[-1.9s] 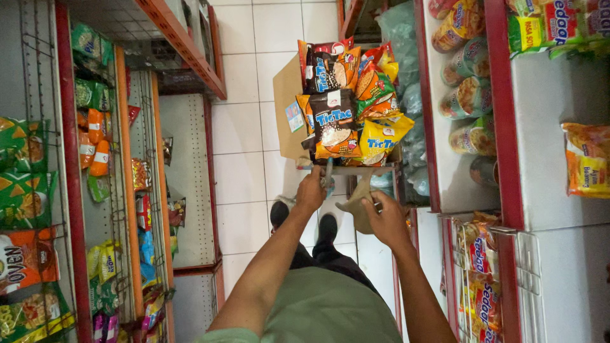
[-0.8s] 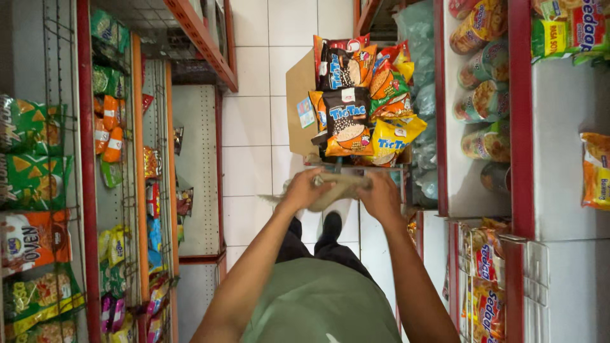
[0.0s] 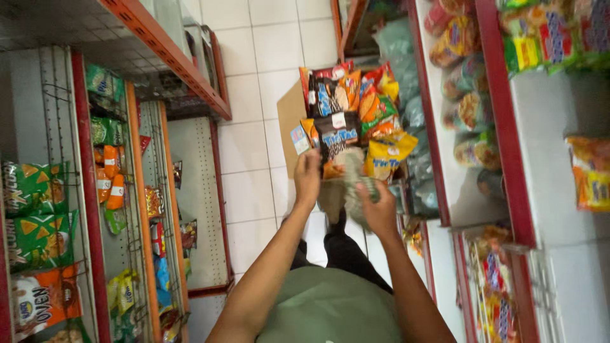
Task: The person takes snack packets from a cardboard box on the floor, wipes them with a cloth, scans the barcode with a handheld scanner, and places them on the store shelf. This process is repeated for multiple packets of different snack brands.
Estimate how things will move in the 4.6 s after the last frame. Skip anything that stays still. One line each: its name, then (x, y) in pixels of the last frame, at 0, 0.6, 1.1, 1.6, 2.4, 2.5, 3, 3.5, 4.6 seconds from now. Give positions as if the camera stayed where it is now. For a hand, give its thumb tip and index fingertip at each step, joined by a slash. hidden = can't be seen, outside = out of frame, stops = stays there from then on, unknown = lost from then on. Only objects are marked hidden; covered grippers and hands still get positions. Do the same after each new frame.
dark brown Tic Tac snack packet: (339, 143) (307, 153) (223, 268) outside outside outside outside outside outside
green checked cloth: (357, 191) (346, 148) (208, 306) outside outside outside outside outside outside
left hand: (314, 152)/(318, 150) (315, 170)/(302, 165) (250, 273)/(221, 270) outside outside outside outside outside outside
right hand: (359, 185)/(363, 181) (348, 154)/(358, 134) (257, 309)/(229, 306) outside outside outside outside outside outside

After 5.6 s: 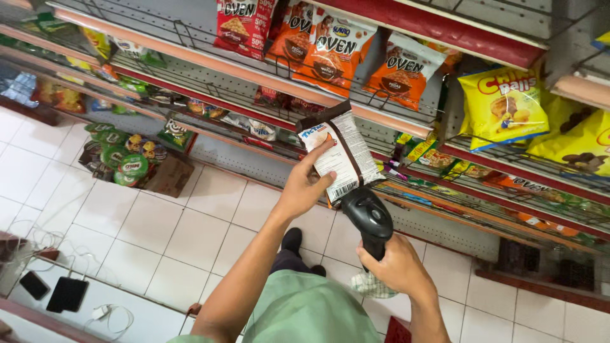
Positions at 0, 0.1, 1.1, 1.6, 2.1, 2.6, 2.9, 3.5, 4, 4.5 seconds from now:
dark brown Tic Tac snack packet: (338, 154) (339, 160) (300, 150) (254, 29) outside outside outside outside stops
green checked cloth: (374, 284) (382, 296) (293, 239) (230, 168) (224, 118) (256, 93) (265, 88) (286, 88) (278, 89) (337, 183)
black handheld barcode scanner: (368, 217) (369, 231) (326, 163) (185, 108) outside outside outside outside outside (418, 117)
left hand: (335, 175)/(333, 142) (336, 185)/(334, 152) (241, 180)/(243, 156) (160, 77)/(143, 47) outside outside outside outside outside (337, 185)/(352, 133)
right hand: (359, 251)/(365, 245) (364, 262)/(372, 254) (318, 188)/(325, 160) (240, 142)/(242, 108) (225, 70)/(227, 16) (256, 35)/(271, 16) (276, 13)/outside (285, 6)/outside (283, 28)/outside (376, 148)/(397, 134)

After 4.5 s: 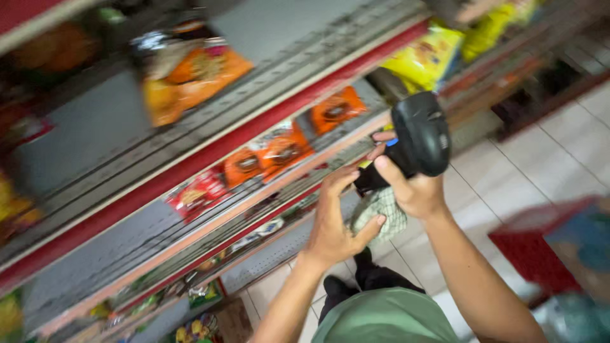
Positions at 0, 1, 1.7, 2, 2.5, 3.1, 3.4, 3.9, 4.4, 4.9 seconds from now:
dark brown Tic Tac snack packet: hidden outside outside outside outside outside outside outside (558, 156) (408, 186)
green checked cloth: (379, 212) (539, 189) (592, 170) outside outside outside outside (514, 126) (432, 142) (414, 170)
black handheld barcode scanner: (417, 136) (579, 199) outside outside outside outside outside (513, 188) (464, 175) (458, 175)
left hand: (384, 215)/(357, 171) (533, 183)/(526, 188) (582, 154)/(571, 155) (604, 157)/(595, 155) outside outside (609, 131)/(600, 136) (466, 150)/(465, 156) (382, 174)/(390, 177) (348, 186)/(356, 179)
right hand: (380, 160)/(382, 137) (565, 208)/(584, 189) (605, 187)/(607, 184) outside outside outside outside (499, 200)/(507, 156) (453, 190)/(455, 152) (450, 194)/(442, 173)

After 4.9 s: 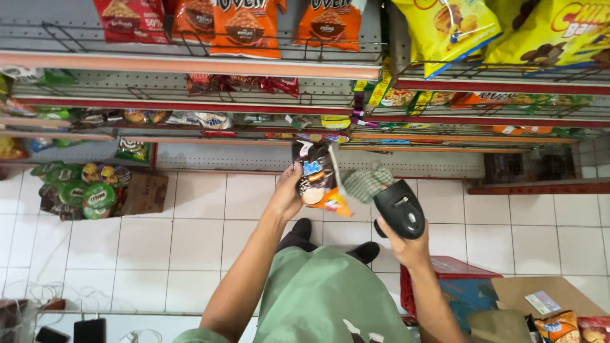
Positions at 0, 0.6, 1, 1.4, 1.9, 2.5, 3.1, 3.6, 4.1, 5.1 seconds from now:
dark brown Tic Tac snack packet: (319, 177) (276, 167) (267, 170) (252, 152) (271, 156) (328, 174) hidden hidden outside hidden
green checked cloth: (366, 182) (334, 182) (342, 184) (332, 162) (335, 159) (317, 200) (226, 166) (22, 83) (36, 51) (82, 52)
black handheld barcode scanner: (399, 210) (349, 218) (327, 227) (334, 214) (336, 217) (398, 169) (331, 141) outside outside outside
left hand: (302, 162)/(314, 160) (274, 147)/(298, 151) (282, 163)/(309, 165) (275, 156)/(300, 139) (288, 149)/(306, 143) (321, 185)/(293, 145) (222, 126)/(157, 63) outside outside outside
right hand: (381, 221)/(388, 199) (342, 232)/(347, 196) (329, 243)/(320, 205) (325, 232)/(327, 231) (325, 236)/(324, 226) (369, 184)/(381, 161) (294, 145)/(312, 108) (140, 13)/outside outside (174, 35)/outside

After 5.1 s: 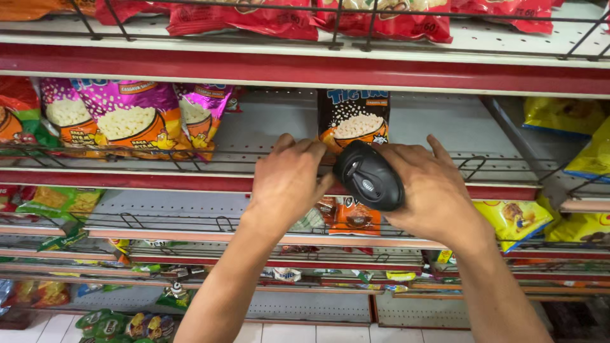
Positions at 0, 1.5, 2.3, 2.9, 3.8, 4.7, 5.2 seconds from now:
green checked cloth: (310, 220) outside outside outside outside outside outside
black handheld barcode scanner: (369, 176) outside outside outside outside outside outside
left hand: (328, 179)/(321, 152) outside outside outside outside outside (527, 315)/(545, 331)
right hand: (376, 212)/(373, 149) outside outside outside outside outside outside

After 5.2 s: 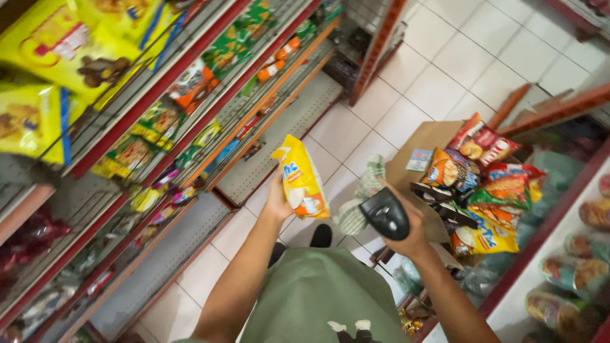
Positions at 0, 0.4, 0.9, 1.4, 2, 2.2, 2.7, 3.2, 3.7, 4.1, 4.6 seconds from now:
yellow Tic Tac snack packet: (301, 178) (284, 210) (227, 228) (131, 312) outside (32, 339) outside outside outside outside outside
green checked cloth: (362, 195) (305, 198) (286, 208) (200, 227) (135, 259) (119, 242) (72, 228) (41, 253) (42, 288) (81, 313) (61, 306)
black handheld barcode scanner: (385, 213) (318, 249) (309, 249) (240, 256) (178, 229) (111, 200) (48, 181) (37, 188) stops
left hand: (285, 164)/(306, 161) (293, 180)/(312, 172) (232, 205)/(251, 184) (167, 255)/(183, 238) (96, 285)/(108, 274) (77, 269)/(90, 259) (35, 252)/(49, 244) outside/(6, 271) (64, 282)/(72, 269) outside outside
right hand: (373, 221)/(381, 188) (313, 246)/(300, 224) (303, 248)/(288, 233) (237, 270)/(204, 256) (155, 260)/(165, 250) (104, 261)/(100, 230) (22, 224)/(22, 194) (47, 264)/(27, 248) (66, 303)/(57, 290) (67, 317)/(56, 301) (45, 330)/(38, 303)

